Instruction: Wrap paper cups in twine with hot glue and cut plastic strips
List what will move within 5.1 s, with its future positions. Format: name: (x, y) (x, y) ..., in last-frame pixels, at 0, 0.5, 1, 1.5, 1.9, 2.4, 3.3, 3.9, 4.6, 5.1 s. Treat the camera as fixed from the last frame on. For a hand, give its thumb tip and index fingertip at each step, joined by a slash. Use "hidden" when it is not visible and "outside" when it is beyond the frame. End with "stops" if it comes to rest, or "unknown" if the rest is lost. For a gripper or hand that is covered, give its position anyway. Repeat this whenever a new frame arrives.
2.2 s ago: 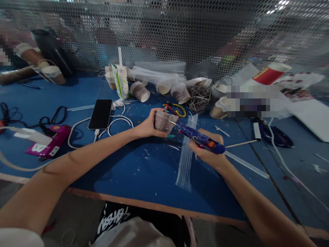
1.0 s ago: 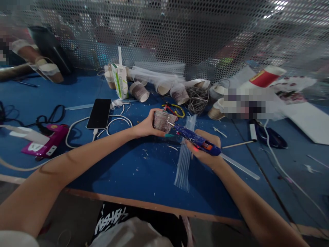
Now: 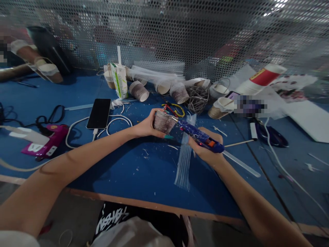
blue hot glue gun: (200, 137) (196, 137) (195, 138) (190, 133) (187, 132) (188, 137) (198, 137) (202, 139) (202, 134) (200, 133)
left hand: (204, 137)/(203, 112) (205, 136)/(202, 112) (204, 136)/(203, 112) (206, 136)/(202, 113) (205, 137)/(201, 115) (207, 137)/(202, 115) (206, 136)/(203, 113) (205, 136)/(205, 113) (205, 137)/(208, 117) (205, 140)/(209, 118)
right hand: (228, 136)/(237, 144) (224, 137)/(230, 143) (225, 138)/(230, 144) (227, 136)/(232, 142) (224, 139)/(228, 143) (226, 140)/(232, 146) (224, 134)/(226, 139) (224, 137)/(227, 142) (225, 133)/(228, 139) (222, 134)/(225, 139)

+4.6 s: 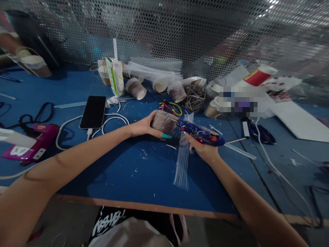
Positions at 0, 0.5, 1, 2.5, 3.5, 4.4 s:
blue hot glue gun: (200, 133) (198, 133) (199, 137) (198, 138) (199, 133) (199, 126)
right hand: (223, 133)/(226, 138) (220, 133)/(223, 139) (223, 136)/(227, 142) (225, 137)/(232, 145) (222, 132)/(225, 139) (225, 129)/(224, 137)

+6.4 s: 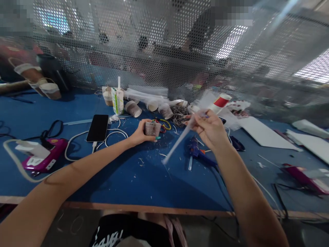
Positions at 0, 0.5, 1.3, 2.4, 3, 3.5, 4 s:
twine-wrapped paper cup: hidden (154, 131) (155, 132) (158, 136) stops
translucent ribbed plastic strip: (181, 138) (200, 136) (177, 121) (174, 126) (177, 137) (178, 137) (179, 148)
right hand: (231, 115)/(235, 115) (227, 120)/(226, 121) (214, 128)/(218, 131) (209, 126)/(214, 133) (206, 132)/(217, 142) (208, 131)/(216, 142) (206, 139)/(210, 137)

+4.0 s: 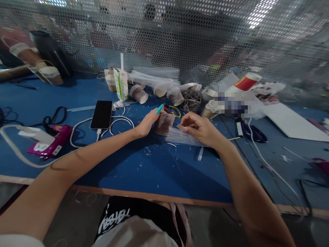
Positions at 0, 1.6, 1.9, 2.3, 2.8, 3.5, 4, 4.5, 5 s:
translucent ribbed plastic strip: (186, 137) (185, 135) (181, 127) (181, 124) (235, 109) (205, 127) (210, 118) (188, 122) (187, 123)
right hand: (217, 127)/(221, 126) (214, 129)/(217, 139) (215, 123)/(222, 137) (215, 124)/(225, 135) (301, 73)/(281, 100) (236, 111)/(242, 123) (239, 119)/(251, 126) (220, 121)/(224, 131) (219, 123)/(221, 130)

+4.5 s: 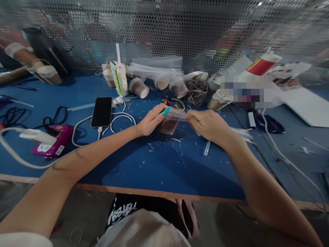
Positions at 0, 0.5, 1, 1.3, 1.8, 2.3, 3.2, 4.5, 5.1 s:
translucent ribbed plastic strip: (189, 117) (188, 118) (188, 118) (189, 118) (188, 119) (188, 122) (183, 120) (181, 120) (180, 119)
left hand: (204, 113)/(209, 114) (207, 117)/(210, 113) (206, 120)/(210, 113) (206, 119)/(210, 113) (205, 117)/(210, 114) (210, 115)/(207, 115) (208, 114)/(206, 117) (211, 115)/(205, 118) (207, 113)/(204, 117)
right hand: (224, 115)/(229, 125) (223, 117)/(225, 125) (223, 118)/(224, 125) (222, 118)/(225, 126) (222, 119)/(226, 127) (215, 126)/(224, 125) (216, 126)/(224, 128) (213, 122)/(221, 127) (214, 119)/(220, 126)

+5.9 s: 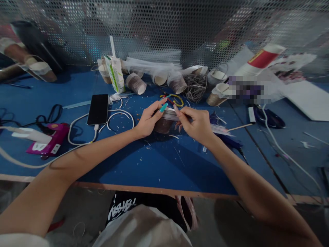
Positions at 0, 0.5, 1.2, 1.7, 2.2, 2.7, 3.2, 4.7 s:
twine-wrapped paper cup: (164, 123) (163, 123) (162, 123) (163, 124) (166, 125) (162, 120) (157, 125) (166, 121)
translucent ribbed plastic strip: (178, 117) (178, 119) (180, 118) (177, 116) (177, 115) (171, 109) (170, 117) (178, 115)
left hand: (203, 109)/(204, 112) (200, 108)/(203, 112) (205, 109)/(200, 115) (211, 119)/(197, 118) (203, 111)/(201, 112) (197, 100)/(203, 104) (195, 102)/(200, 109) (210, 126)/(226, 102)
right hand: (214, 111)/(220, 123) (214, 113)/(217, 122) (213, 115)/(213, 120) (216, 115)/(215, 120) (222, 113)/(226, 120) (220, 109)/(230, 109) (217, 120)/(217, 116) (220, 110)/(223, 109)

